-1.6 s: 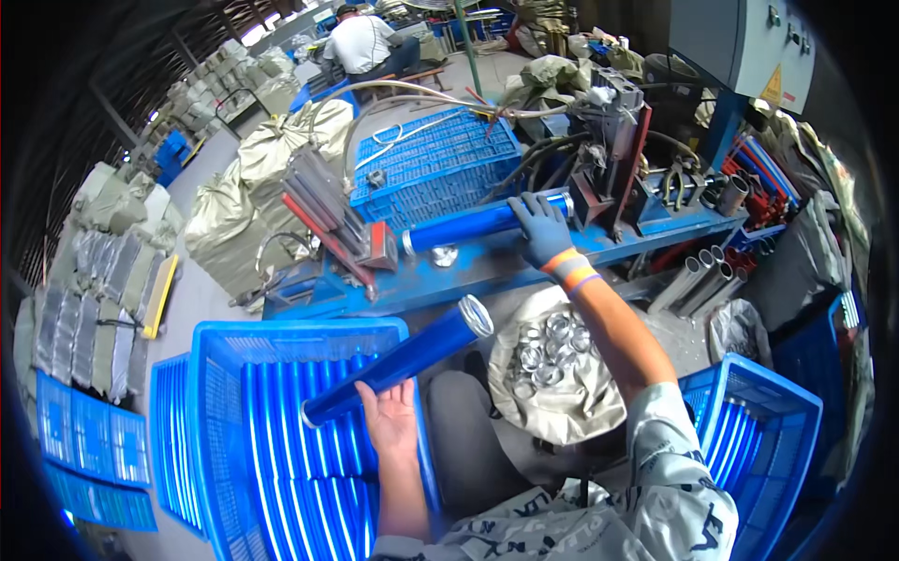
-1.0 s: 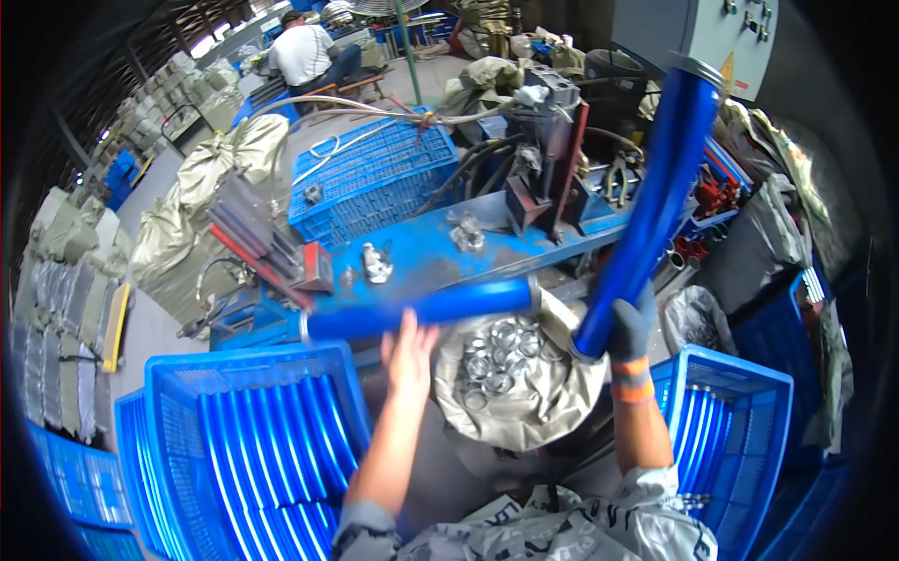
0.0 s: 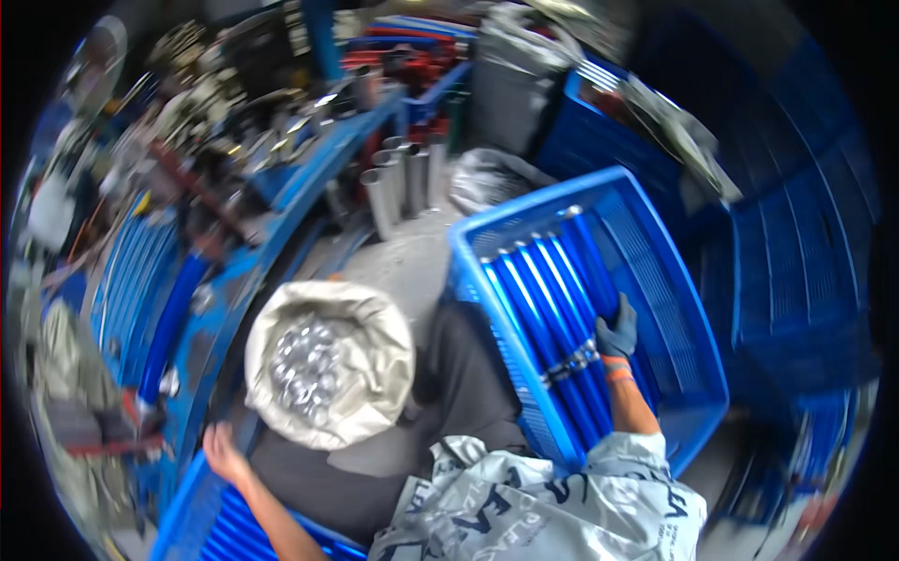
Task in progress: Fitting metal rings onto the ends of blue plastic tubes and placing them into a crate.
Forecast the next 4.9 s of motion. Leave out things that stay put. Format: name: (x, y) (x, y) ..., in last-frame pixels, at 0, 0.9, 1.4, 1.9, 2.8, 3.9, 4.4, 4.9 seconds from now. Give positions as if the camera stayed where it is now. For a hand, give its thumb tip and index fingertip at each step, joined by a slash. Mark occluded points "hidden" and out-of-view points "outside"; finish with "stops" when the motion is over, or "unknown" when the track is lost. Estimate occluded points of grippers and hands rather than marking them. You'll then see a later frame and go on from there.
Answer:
blue tube: hidden hidden hidden hidden (276, 524) (284, 475) (302, 509) (310, 512)
metal ring: hidden hidden hidden hidden hidden (359, 377) (347, 406) (348, 417)
metal ring: hidden hidden hidden hidden hidden (365, 367) (360, 386) (353, 399)
left hand: (222, 427)/(214, 423) (275, 446)/(255, 446) (291, 442)/(270, 444) (298, 437)/(280, 437) (297, 525)/(289, 540) (309, 513)/(262, 493) (318, 542)/(277, 511) (316, 549)/(284, 518)
right hand: (605, 318)/(627, 294) (599, 303)/(618, 290) (601, 307)/(611, 291) (521, 242)/(511, 223) (317, 377)/(311, 359) (377, 352)/(352, 365) (371, 402)/(344, 394) (361, 429)/(344, 415)

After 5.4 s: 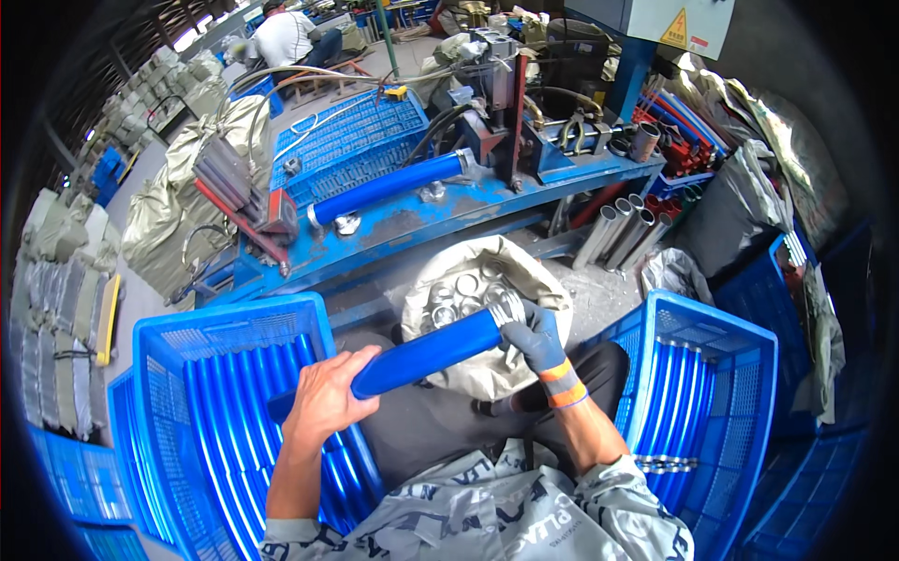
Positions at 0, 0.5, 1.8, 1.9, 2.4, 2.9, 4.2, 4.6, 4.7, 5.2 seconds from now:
blue tube: (388, 187) (388, 187) (388, 187) (388, 187) (362, 178) (690, 232) (666, 270) (745, 320) (737, 388) (702, 394)
blue tube: (398, 367) (348, 356) (349, 318) (331, 313) (291, 311) (388, 145) (377, 177) (413, 185) stops
metal ring: (501, 318) (177, 318) (255, 362) (242, 364) (218, 371) (292, 197) (299, 219) hidden hidden hidden
metal ring: (513, 307) (527, 313) (437, 300) (423, 295) (389, 284) (467, 150) (457, 163) hidden hidden hidden
left hand: (375, 394)/(378, 352) (319, 370)/(322, 332) (314, 343)/(331, 322) (299, 344)/(320, 323) (288, 340)/(300, 330) (347, 174)/(364, 174) (376, 177)/(384, 194) (361, 192)/(376, 194) (368, 220)/(378, 221) (381, 329)/(368, 326)
right hand: (504, 330)/(497, 323) (563, 308)/(514, 293) (475, 237)/(462, 236) (428, 216)/(432, 202) (392, 173)/(384, 142) (666, 261)/(640, 225) (649, 301)/(627, 279) (713, 382)/(748, 363) (716, 418)/(747, 402) (697, 412)/(712, 399)

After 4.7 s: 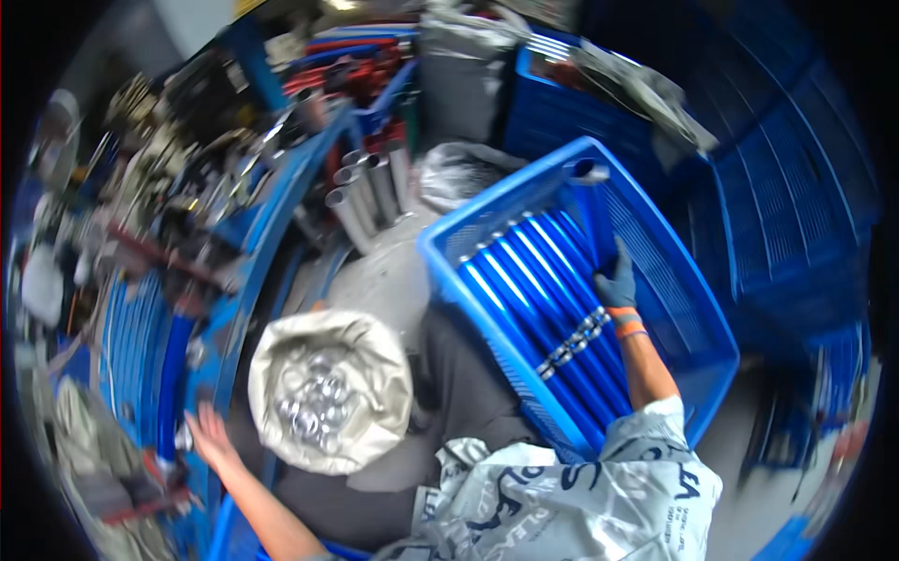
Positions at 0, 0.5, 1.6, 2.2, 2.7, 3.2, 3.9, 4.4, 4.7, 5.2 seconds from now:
blue tube: (600, 231) (577, 245) hidden hidden hidden hidden hidden hidden hidden hidden
blue tube: hidden hidden hidden (318, 532) (322, 530) outside (332, 507) (343, 512) (342, 514) outside
metal ring: hidden hidden hidden hidden hidden (375, 381) (370, 420) (375, 421) (374, 423) outside
metal ring: hidden hidden hidden hidden hidden (391, 374) (427, 417) (430, 416) (427, 418) (375, 389)
left hand: (189, 413)/(196, 402) (283, 493)/(275, 499) (325, 510)/(316, 514) (367, 535)/(363, 550) (340, 533)/(358, 545) (332, 555)/(333, 548) (341, 548)/(300, 531) (350, 557)/(312, 532) (349, 551)/(313, 527) (315, 560)/(282, 542)
right hand: (604, 275)/(622, 238) (581, 269)/(584, 247) (360, 379)/(338, 361) (367, 360)/(355, 333) (376, 346)/(372, 342) (405, 361)/(367, 365) (400, 447)/(342, 395) (412, 451)/(344, 389) (406, 454)/(347, 398) (372, 394)/(373, 394)

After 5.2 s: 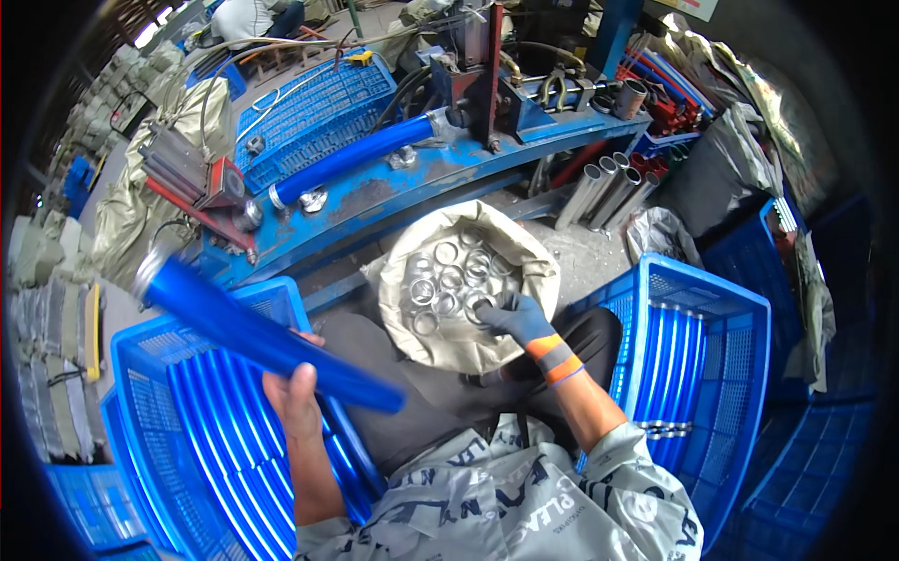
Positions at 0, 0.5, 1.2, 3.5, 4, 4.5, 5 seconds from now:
blue tube: (353, 158) (353, 158) (353, 158) (720, 362) (701, 362) hidden hidden
blue tube: (267, 341) (337, 356) (341, 354) (332, 161) stops
metal ring: (149, 273) (216, 390) (218, 386) hidden hidden hidden hidden
metal ring: (485, 309) (466, 325) (459, 310) hidden hidden hidden hidden
left hand: (311, 371)/(298, 336) (303, 366)/(313, 340) (319, 363)/(317, 341) (294, 243)/(302, 243) (350, 316)/(339, 315) (329, 352)/(322, 345) (310, 417)/(296, 408)
right hand: (481, 309)/(478, 311) (469, 349)/(463, 305) (466, 333)/(456, 285) (710, 398)/(738, 389) (702, 369)/(717, 371) (715, 318)/(722, 307) (475, 315)/(468, 288)

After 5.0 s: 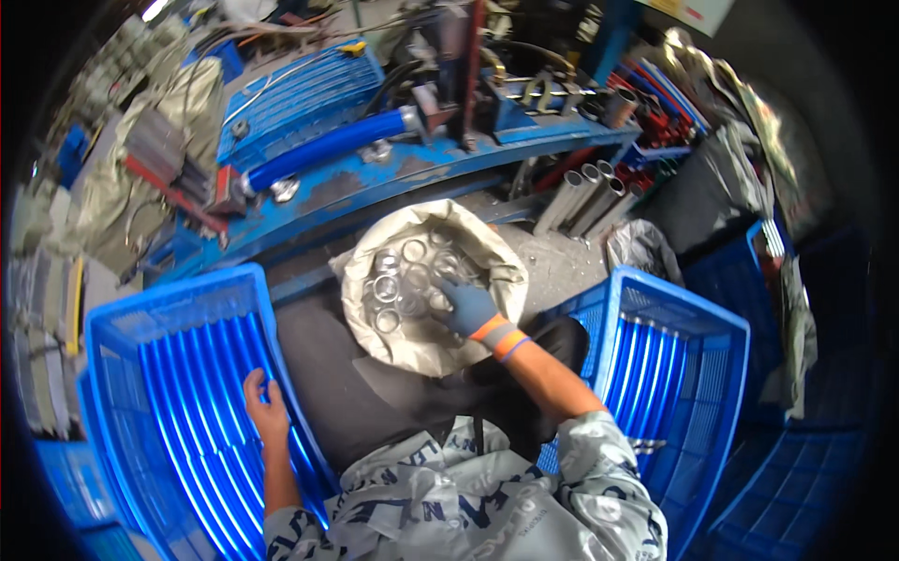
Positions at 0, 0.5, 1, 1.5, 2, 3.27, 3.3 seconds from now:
blue tube: hidden (282, 496) (216, 408) (274, 371) (269, 373) (245, 345) (246, 343)
metal ring: hidden hidden (413, 305) (386, 314) (374, 325) (140, 373) (141, 373)
metal ring: hidden hidden (433, 297) (417, 302) (397, 306) stops
left hand: (271, 384)/(261, 373) (310, 506)/(278, 508) (247, 442)/(222, 428) (272, 400)/(265, 354) (274, 397)/(268, 350) (227, 359)/(247, 326) (229, 357)/(249, 324)
right hand: (442, 308)/(439, 279) (431, 312)/(428, 295) (430, 304)/(420, 294) (394, 347)/(384, 290) (384, 359)/(377, 304) (394, 341)/(395, 276) (396, 340)/(396, 277)

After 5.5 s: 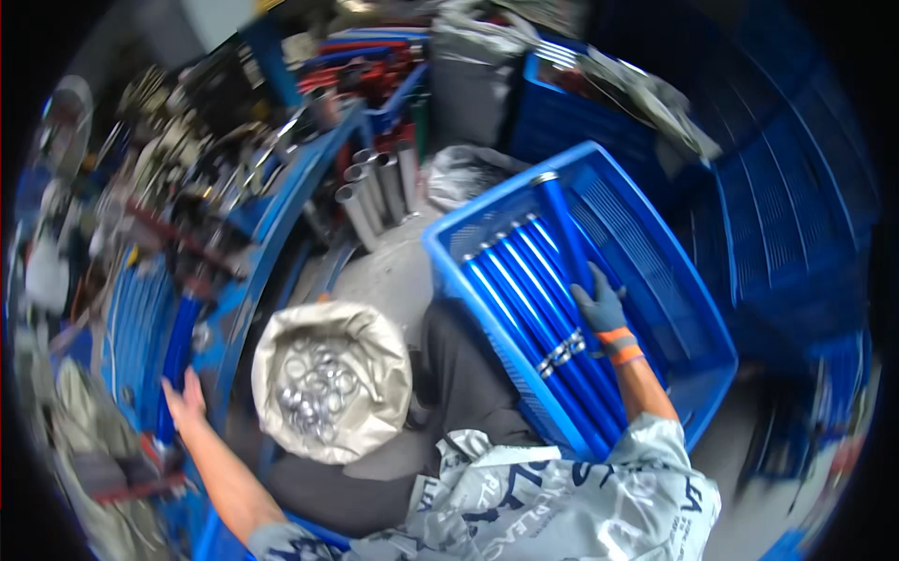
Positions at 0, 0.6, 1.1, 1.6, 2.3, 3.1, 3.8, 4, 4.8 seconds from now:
blue tube: hidden hidden (641, 255) (595, 426) (579, 432) hidden hidden hidden hidden
blue tube: (573, 250) (516, 314) (511, 335) (511, 335) (511, 335) (511, 335) hidden hidden hidden
blue tube: (174, 365) (194, 351) stops
left hand: (167, 373)/(188, 367) (224, 453)/(228, 449) (278, 484)/(274, 489) (239, 415)/(234, 412) (258, 450)/(251, 448) (276, 450)/(269, 449) outside outside outside
right hand: (576, 292)/(595, 265) (531, 341)/(540, 313) (648, 295)/(662, 274) (610, 456)/(619, 433) (597, 475)/(605, 460) (592, 467)/(593, 469) (359, 405)/(364, 393) (373, 380)/(379, 367) (340, 409)/(324, 416)

